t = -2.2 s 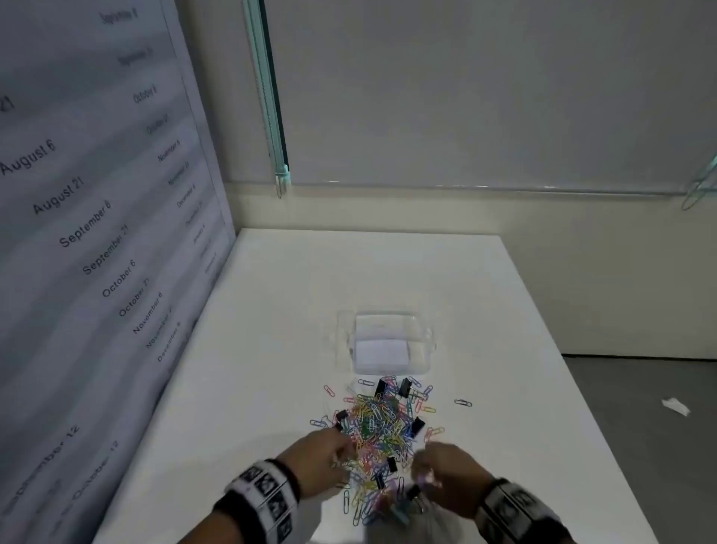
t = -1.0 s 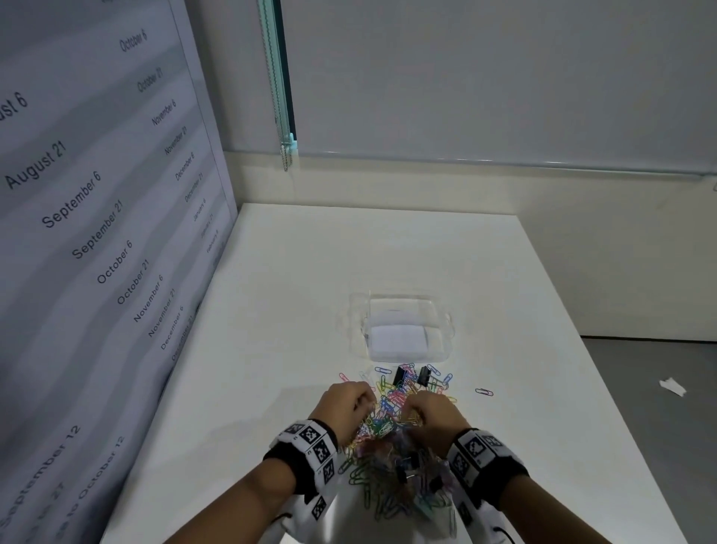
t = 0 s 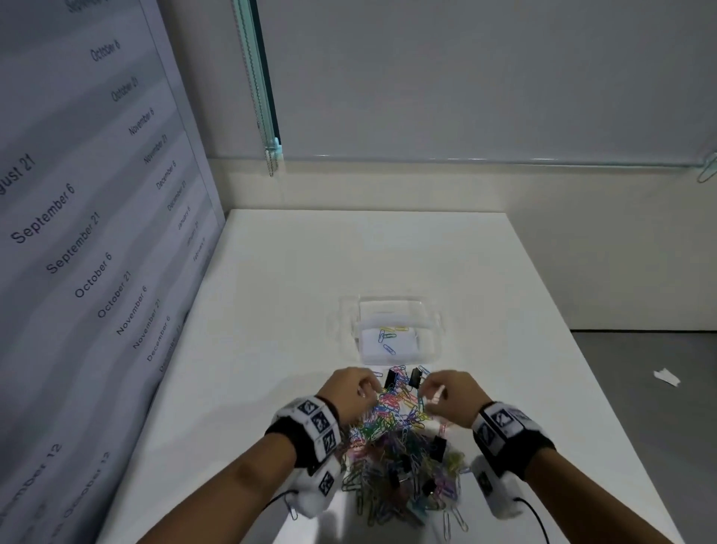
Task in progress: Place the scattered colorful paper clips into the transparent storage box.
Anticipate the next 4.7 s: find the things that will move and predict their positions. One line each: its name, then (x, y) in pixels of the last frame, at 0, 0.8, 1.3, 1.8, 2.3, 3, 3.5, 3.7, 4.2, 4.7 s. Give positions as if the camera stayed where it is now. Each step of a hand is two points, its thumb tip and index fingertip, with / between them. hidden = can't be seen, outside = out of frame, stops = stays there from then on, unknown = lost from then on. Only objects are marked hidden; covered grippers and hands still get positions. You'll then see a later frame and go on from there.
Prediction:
left hand: (371, 391)/(381, 390) (372, 411)/(375, 412) (370, 366)/(381, 366) (373, 343)/(384, 326) (373, 365)/(385, 362) (379, 427)/(376, 387) (366, 427)/(367, 412) (358, 413)/(365, 407) (363, 405)/(363, 410) (358, 341)/(376, 340)
right hand: (428, 404)/(420, 396) (395, 440)/(393, 402) (411, 407)/(399, 408) (421, 333)/(412, 331) (394, 372)/(392, 371) (422, 363)/(407, 363) (408, 438)/(403, 414) (391, 440)/(390, 411) (418, 397)/(406, 398) (420, 360)/(400, 354)

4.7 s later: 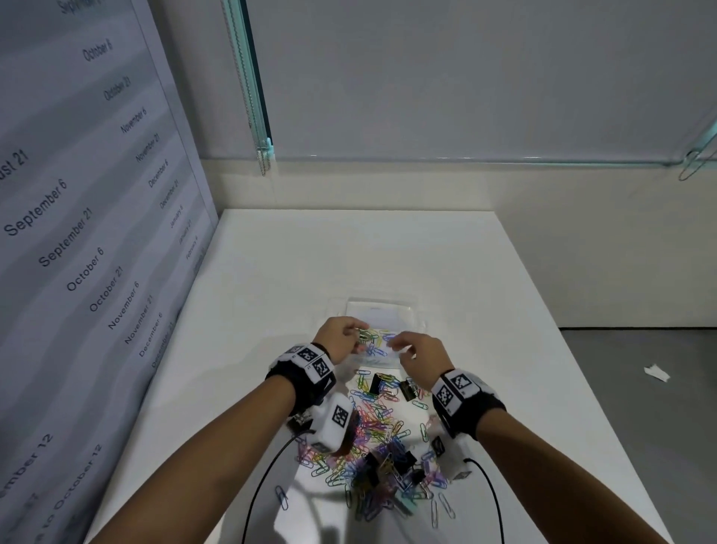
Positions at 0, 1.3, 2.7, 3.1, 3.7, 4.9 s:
left hand: (348, 335)/(366, 334) (357, 415)/(363, 409) (356, 408)/(355, 368) (368, 429)/(368, 399) (346, 390)/(353, 392) (367, 417)/(372, 408)
right hand: (408, 352)/(389, 347) (403, 406)/(392, 403) (412, 382)/(397, 388) (394, 441)/(389, 409) (394, 413)/(383, 414) (443, 429)/(433, 412)

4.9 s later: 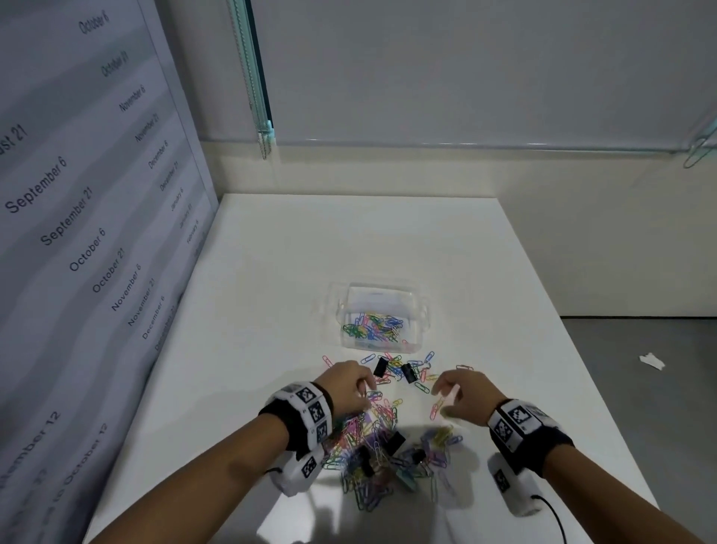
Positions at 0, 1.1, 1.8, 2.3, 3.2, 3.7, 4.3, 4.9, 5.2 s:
transparent storage box: (379, 316) (379, 316) (379, 316) (379, 316) (380, 326) (382, 343) stops
black binder clip: hidden (350, 384) (335, 383) stops
left hand: (369, 399)/(374, 390) (354, 388)/(359, 376) (388, 428)/(392, 393) (362, 368)/(376, 368) (347, 372)/(361, 373) (366, 480)/(382, 426) (337, 437)/(338, 405) (347, 439)/(345, 404) (367, 441)/(367, 396)
right hand: (444, 411)/(434, 394) (423, 459)/(418, 420) (419, 443)/(421, 422) (432, 403)/(424, 408) (406, 357)/(391, 353) (403, 402)/(390, 396) (365, 424)/(354, 411) (383, 403)/(368, 410) (399, 349)/(389, 346)

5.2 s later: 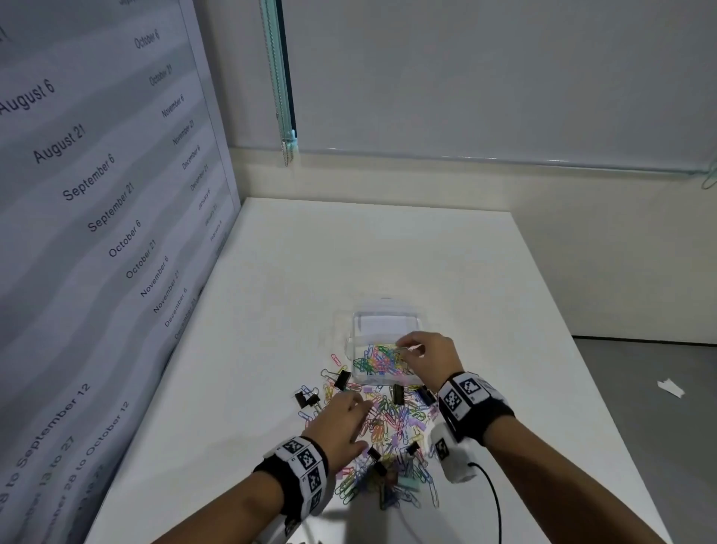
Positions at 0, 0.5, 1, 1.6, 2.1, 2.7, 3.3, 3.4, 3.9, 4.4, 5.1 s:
left hand: (371, 438)/(373, 394) (355, 417)/(362, 408) (348, 423)/(357, 417) (375, 341)/(384, 334) (377, 374)/(389, 363) (382, 444)/(382, 404) (352, 409)/(364, 405) (350, 412)/(362, 409) (377, 342)/(386, 338) (375, 378)/(382, 378) (362, 405)/(363, 408)
right hand: (406, 350)/(396, 346) (374, 432)/(375, 396) (408, 409)/(393, 409) (409, 379)/(397, 372) (414, 407)/(401, 393) (387, 440)/(393, 400) (411, 400)/(399, 403) (408, 377)/(401, 378) (414, 387)/(402, 384) (403, 409)/(402, 390) (378, 419)/(380, 378)

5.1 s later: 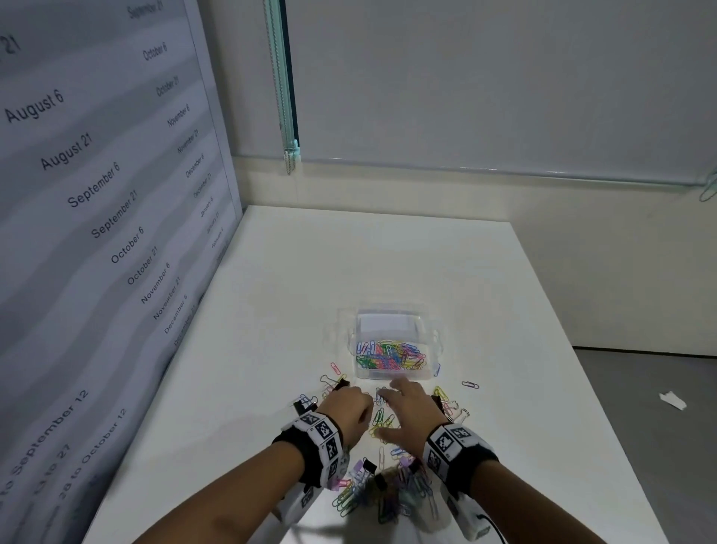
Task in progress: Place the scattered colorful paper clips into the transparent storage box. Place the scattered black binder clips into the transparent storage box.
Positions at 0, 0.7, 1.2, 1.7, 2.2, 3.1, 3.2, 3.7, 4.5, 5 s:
left hand: (362, 415)/(362, 418) (392, 450)/(391, 409) (379, 416)/(397, 398) (393, 444)/(402, 405) (395, 441)/(398, 428) (370, 341)/(379, 335) (366, 349)/(381, 344) (349, 435)/(361, 422) (366, 468)/(367, 458) (359, 470)/(368, 459)
right hand: (377, 430)/(380, 388) (411, 395)/(404, 395) (426, 358)/(409, 349) (411, 447)/(407, 406) (418, 438)/(405, 435) (404, 436)/(394, 433) (406, 422)/(399, 418) (408, 367)/(401, 347) (405, 450)/(403, 452) (430, 460)/(420, 437)

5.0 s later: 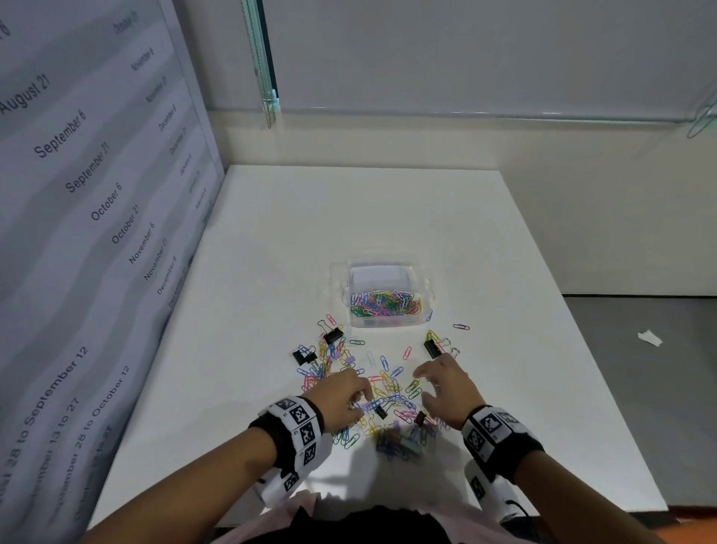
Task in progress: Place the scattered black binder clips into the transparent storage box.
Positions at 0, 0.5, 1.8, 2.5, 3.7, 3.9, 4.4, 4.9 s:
left hand: (359, 406)/(367, 397) (363, 408)/(364, 407) (295, 393)/(307, 385) (329, 418)/(331, 403) (343, 385)/(350, 390) (363, 372)/(366, 369) (373, 383)/(378, 366) (367, 346)/(369, 348)
right hand: (425, 394)/(415, 375) (407, 405)/(402, 407) (373, 413)/(371, 400) (413, 391)/(403, 378) (387, 403)/(379, 350) (376, 407)/(370, 359) (406, 363)/(400, 361) (407, 332)/(395, 325)

